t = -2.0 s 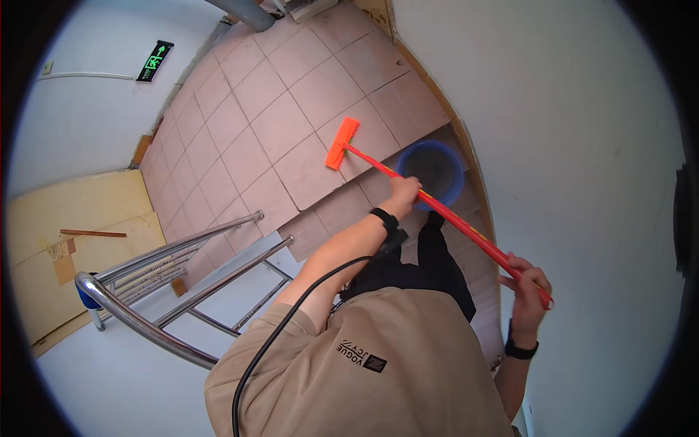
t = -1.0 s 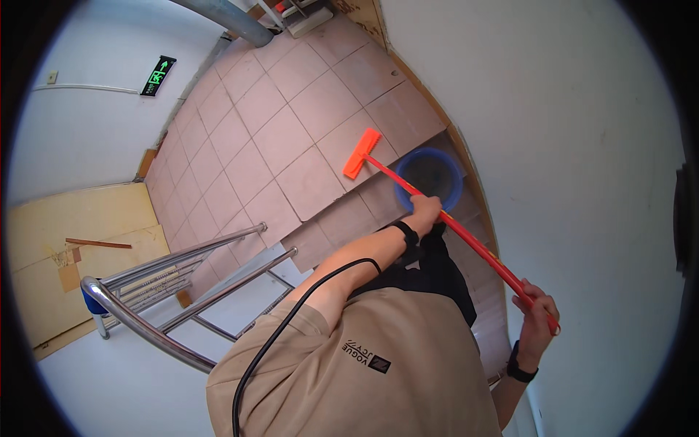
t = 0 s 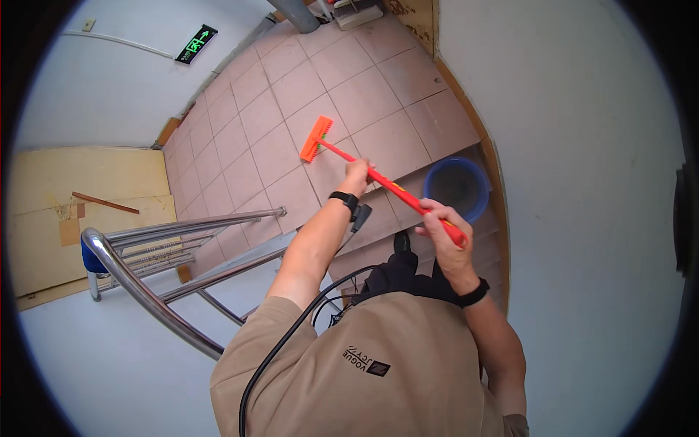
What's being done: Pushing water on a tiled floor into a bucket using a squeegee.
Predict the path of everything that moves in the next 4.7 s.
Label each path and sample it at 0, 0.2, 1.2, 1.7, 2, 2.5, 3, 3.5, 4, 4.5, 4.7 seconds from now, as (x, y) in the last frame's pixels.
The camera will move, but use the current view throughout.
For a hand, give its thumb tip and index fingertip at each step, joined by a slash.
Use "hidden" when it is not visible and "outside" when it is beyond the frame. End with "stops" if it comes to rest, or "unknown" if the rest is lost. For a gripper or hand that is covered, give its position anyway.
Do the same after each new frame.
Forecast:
orange floor squeegee with red handle: (377, 176) (373, 176) (470, 186) (479, 198) (508, 229) (500, 200) (509, 226) (506, 232) (484, 196) (503, 250) (495, 242)
left hand: (365, 160)/(367, 162) (365, 162)/(366, 164) (455, 168)/(457, 173) (463, 176)/(459, 176) (496, 206)/(483, 205) (495, 176)/(483, 176) (509, 206)/(506, 210) (508, 210)/(503, 215) (477, 169)/(462, 164) (498, 227)/(480, 220) (489, 218)/(470, 212)
right hand: (430, 218)/(425, 220) (431, 219)/(427, 220) (536, 263)/(537, 257) (534, 284)/(539, 281) (555, 325)/(558, 324) (534, 294)/(532, 292) (533, 327)/(530, 328) (539, 339)/(535, 338) (515, 293)/(514, 294) (543, 356)/(542, 358) (540, 344)/(539, 344)

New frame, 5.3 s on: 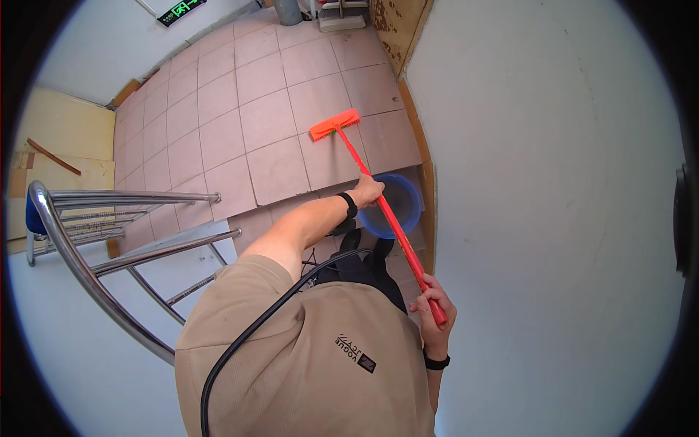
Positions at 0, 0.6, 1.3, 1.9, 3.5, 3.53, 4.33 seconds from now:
orange floor squeegee with red handle: (387, 211) (425, 261) (339, 221) (412, 248) (413, 256) (412, 253) (403, 237)
left hand: (383, 187)/(370, 183) (419, 242)/(404, 239) (332, 202)/(329, 206) (402, 229)/(391, 228) (407, 235)/(394, 232) (405, 232)/(392, 229) (394, 214)/(388, 212)
right hand: (423, 300)/(425, 299) (483, 348)/(481, 351) (402, 292)/(406, 295) (485, 328)/(484, 331) (467, 349)/(465, 351) (464, 346)/(463, 348) (437, 331)/(435, 333)

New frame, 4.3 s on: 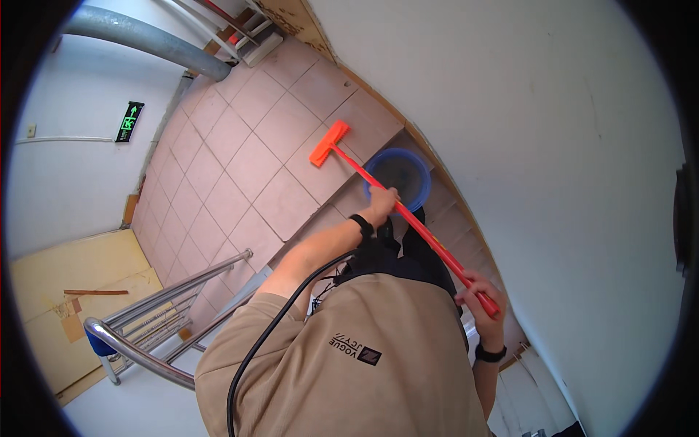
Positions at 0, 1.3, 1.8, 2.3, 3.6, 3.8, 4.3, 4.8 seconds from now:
orange floor squeegee with red handle: (404, 212) (438, 207) (447, 206) (426, 161) (439, 181) (431, 171) (440, 197) (454, 222)
left hand: (395, 191)/(390, 192) (429, 197)/(427, 193) (435, 198)/(434, 191) (420, 140)/(418, 150) (430, 176)/(425, 171) (425, 167)/(417, 164) (430, 192)/(426, 183) (450, 206)/(438, 202)
right hand: (468, 294)/(467, 296) (496, 299)/(494, 297) (504, 293)/(502, 291) (487, 231)/(483, 230) (501, 260)/(497, 257) (490, 249)/(487, 247) (501, 284)/(500, 282) (520, 312)/(519, 309)

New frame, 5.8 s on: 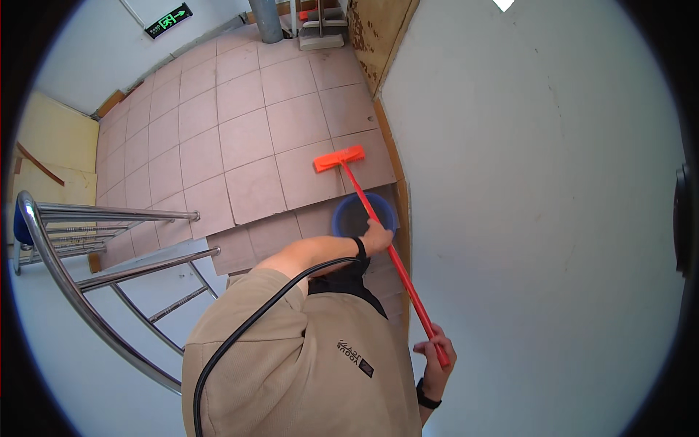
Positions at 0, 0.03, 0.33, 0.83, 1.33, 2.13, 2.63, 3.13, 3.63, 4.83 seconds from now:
orange floor squeegee with red handle: (394, 255) (397, 261) (402, 285) (397, 252) (384, 229) (399, 265) (384, 224) (385, 260) (389, 279) (378, 275)
left hand: (392, 231)/(378, 223) (394, 238)/(379, 230) (399, 266)/(384, 259) (393, 231)/(378, 227) (379, 208)/(370, 205) (392, 245)/(378, 241) (376, 202)/(369, 205) (380, 238)/(366, 233) (385, 258)/(371, 254) (375, 256)/(360, 252)
right hand: (430, 345)/(430, 341) (430, 351)/(431, 348) (442, 377)/(443, 374) (435, 340)/(437, 337) (415, 317)/(417, 311) (437, 354)/(439, 352) (419, 306)/(420, 300) (422, 349)/(423, 344) (432, 368)/(433, 364) (425, 363)/(427, 360)

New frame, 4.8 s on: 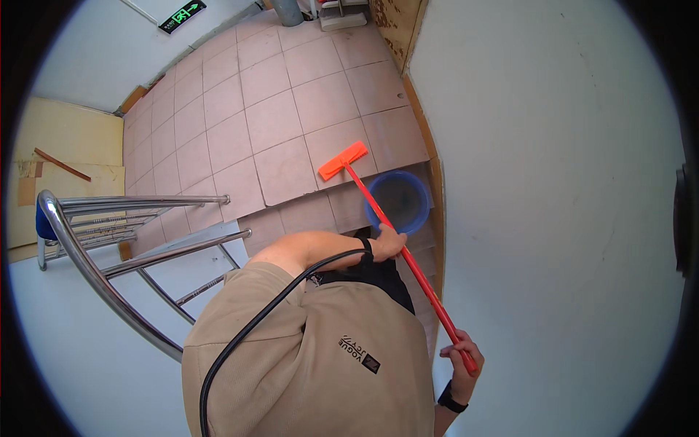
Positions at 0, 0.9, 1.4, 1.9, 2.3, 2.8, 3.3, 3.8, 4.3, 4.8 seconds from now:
orange floor squeegee with red handle: (407, 256) (383, 220) (381, 228) (405, 257) (385, 230) (367, 207) (385, 236) (387, 231) (338, 220) (312, 223)
left hand: (404, 235)/(389, 231) (378, 199)/(367, 201) (375, 205)/(363, 203) (400, 238)/(383, 239) (380, 212)/(367, 212) (361, 187)/(351, 190) (381, 218)/(368, 216) (377, 212)/(366, 215) (339, 201)/(327, 198) (318, 194)/(310, 193)
right hand: (452, 350)/(455, 347) (433, 308)/(434, 304) (425, 317)/(427, 312) (463, 347)/(465, 342) (442, 316)/(442, 312) (418, 289)/(419, 284) (448, 323)/(452, 318) (461, 306)/(460, 301) (382, 307)/(382, 303) (329, 334)/(331, 328)

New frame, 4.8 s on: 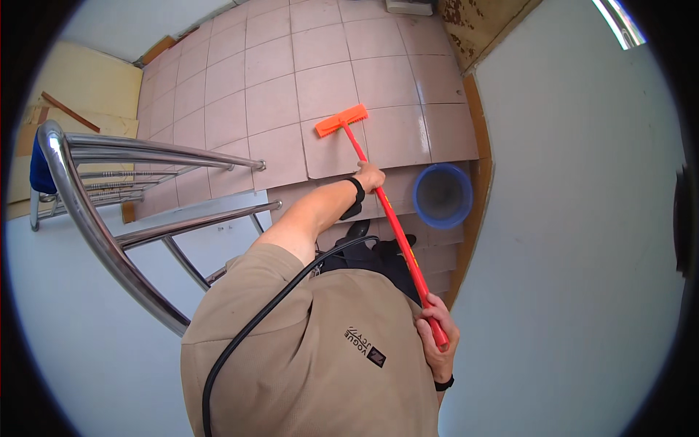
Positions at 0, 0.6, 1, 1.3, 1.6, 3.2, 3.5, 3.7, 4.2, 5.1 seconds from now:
orange floor squeegee with red handle: (386, 203) (395, 243) (375, 202) (365, 198) (380, 237) (386, 259) (393, 264) (383, 238) (361, 205) (368, 238)
left hand: (376, 173)/(365, 172) (389, 209)/(383, 227) (366, 185)/(362, 187) (362, 171)/(362, 178) (376, 212)/(370, 210) (381, 224)/(370, 226) (386, 237)/(369, 222) (370, 224)/(366, 217) (347, 181)/(344, 187) (356, 221)/(354, 215)
right hand: (421, 321)/(424, 315) (436, 362)/(438, 358) (410, 319)/(413, 310) (391, 323)/(394, 309) (405, 365)/(409, 355) (419, 377)/(423, 371) (422, 381)/(425, 376) (415, 356)/(418, 351) (395, 322)/(398, 312) (410, 349)/(413, 344)

